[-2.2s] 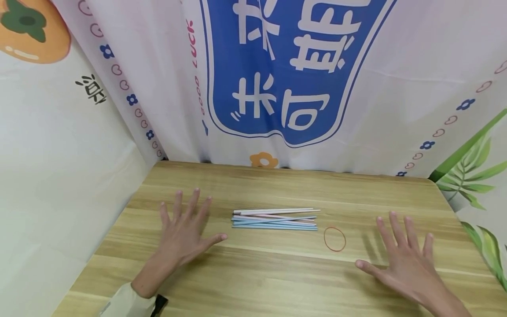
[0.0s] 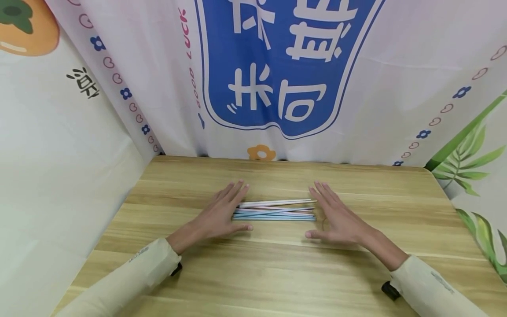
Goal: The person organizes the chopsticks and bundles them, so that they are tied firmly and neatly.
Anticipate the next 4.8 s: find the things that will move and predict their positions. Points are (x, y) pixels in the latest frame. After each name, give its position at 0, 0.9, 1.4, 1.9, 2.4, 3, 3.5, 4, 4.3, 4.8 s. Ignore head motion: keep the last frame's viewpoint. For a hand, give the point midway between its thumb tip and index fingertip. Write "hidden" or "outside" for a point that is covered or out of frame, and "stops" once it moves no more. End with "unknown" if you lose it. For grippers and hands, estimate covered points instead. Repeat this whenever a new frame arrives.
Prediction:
bunch of pastel chopsticks: (275, 210) (275, 210) (276, 210) (277, 215) (278, 218) (278, 220) (279, 220) (280, 222) (280, 222) (282, 216)
left hand: (243, 205) (247, 204) (248, 207) (249, 212) (249, 214) (250, 216) (249, 217) (248, 220) (248, 219) (249, 213)
right hand: (301, 210) (292, 206) (293, 207) (294, 211) (293, 214) (293, 219) (294, 221) (294, 221) (295, 224) (297, 218)

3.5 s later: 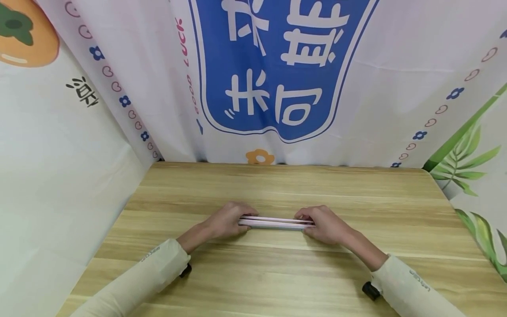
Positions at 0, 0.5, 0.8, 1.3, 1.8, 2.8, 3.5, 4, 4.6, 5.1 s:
bunch of pastel chopsticks: (278, 224) (279, 225) (279, 225) (280, 219) (282, 214) (290, 215) (292, 217) (294, 217) (296, 216) (298, 218)
left hand: (248, 221) (247, 224) (247, 223) (247, 217) (247, 212) (263, 214) (266, 218) (266, 220) stops
right hand: (293, 224) (293, 224) (294, 227) (295, 221) (297, 219) (300, 219) (301, 219) (302, 218) (308, 210) (306, 210)

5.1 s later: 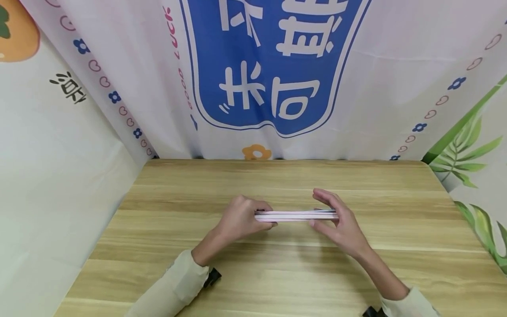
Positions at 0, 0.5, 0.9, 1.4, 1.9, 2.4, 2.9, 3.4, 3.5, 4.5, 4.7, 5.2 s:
bunch of pastel chopsticks: (296, 215) (295, 213) (291, 211) (290, 210) (288, 210) (286, 210) (288, 214) (288, 215) (289, 216) (291, 217) (291, 215) (291, 208)
red rubber band: hidden (332, 228) (332, 228) (332, 228) (332, 228) (332, 228) (332, 227) (333, 227) (337, 228) (333, 213) (331, 212) (324, 210)
left hand: (267, 219) (263, 217) (261, 214) (259, 213) (258, 213) (257, 213) (257, 215) (257, 215) (257, 216) (261, 217) (260, 216) (261, 212)
right hand: (304, 207) (314, 203) (332, 199) (331, 208) (323, 216) (322, 215) (322, 218) (325, 218) (327, 218) (321, 207) (320, 208) (317, 214)

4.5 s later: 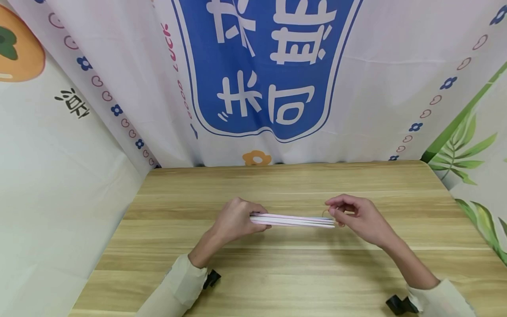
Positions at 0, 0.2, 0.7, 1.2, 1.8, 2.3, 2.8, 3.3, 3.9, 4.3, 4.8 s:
bunch of pastel chopsticks: (292, 220) (291, 219) (291, 212) (288, 203) (287, 200) (284, 200) (286, 199) (288, 203) (287, 207) (288, 211) (291, 215)
red rubber band: (332, 215) (330, 214) (324, 212) (322, 204) (318, 205) (313, 208) (315, 208) (320, 210) (320, 211) (324, 215) (325, 217)
left hand: (262, 222) (261, 220) (262, 217) (259, 210) (259, 209) (256, 210) (257, 207) (259, 208) (257, 211) (257, 214) (259, 216)
right hand: (321, 209) (320, 211) (317, 216) (316, 214) (305, 228) (302, 217) (311, 211) (310, 211) (315, 207) (314, 210) (307, 220)

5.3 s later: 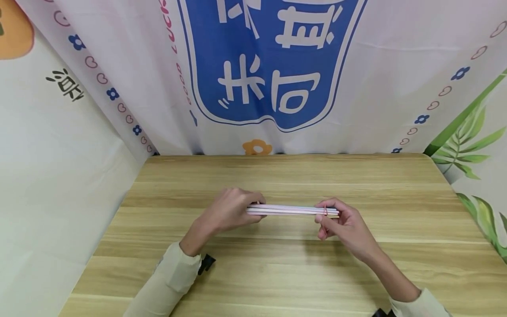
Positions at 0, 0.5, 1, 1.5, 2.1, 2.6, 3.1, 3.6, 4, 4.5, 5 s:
bunch of pastel chopsticks: (292, 210) (294, 210) (290, 203) (286, 196) (286, 191) (286, 194) (288, 196) (290, 203) stops
red rubber band: (326, 211) (326, 212) (323, 206) (317, 205) (316, 202) (320, 202) (322, 203) (326, 207) (327, 208) (326, 208) (315, 206)
left hand: (256, 212) (259, 213) (257, 207) (256, 203) (255, 201) (255, 200) (257, 202) stops
right hand: (309, 215) (313, 214) (313, 208) (306, 225) (311, 209) (309, 209) (317, 204) (323, 204) (324, 201) (319, 206) (317, 208)

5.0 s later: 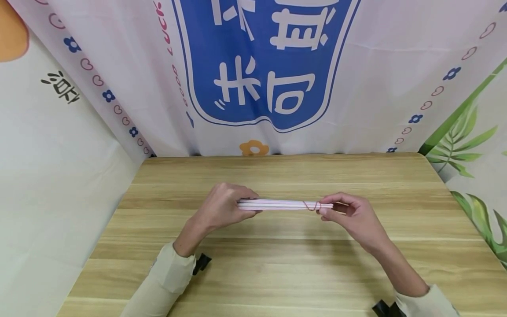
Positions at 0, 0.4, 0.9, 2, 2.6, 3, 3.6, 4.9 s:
red rubber band: (311, 206) (310, 206) (310, 207) (307, 208) (305, 206) (305, 209) (303, 208) (301, 213)
left hand: (252, 206) (252, 207) (255, 208) (256, 208) (255, 207) (258, 209) (259, 209) (262, 214)
right hand: (313, 207) (309, 208) (297, 209) (296, 209) (301, 208) (296, 210) (297, 210) (293, 216)

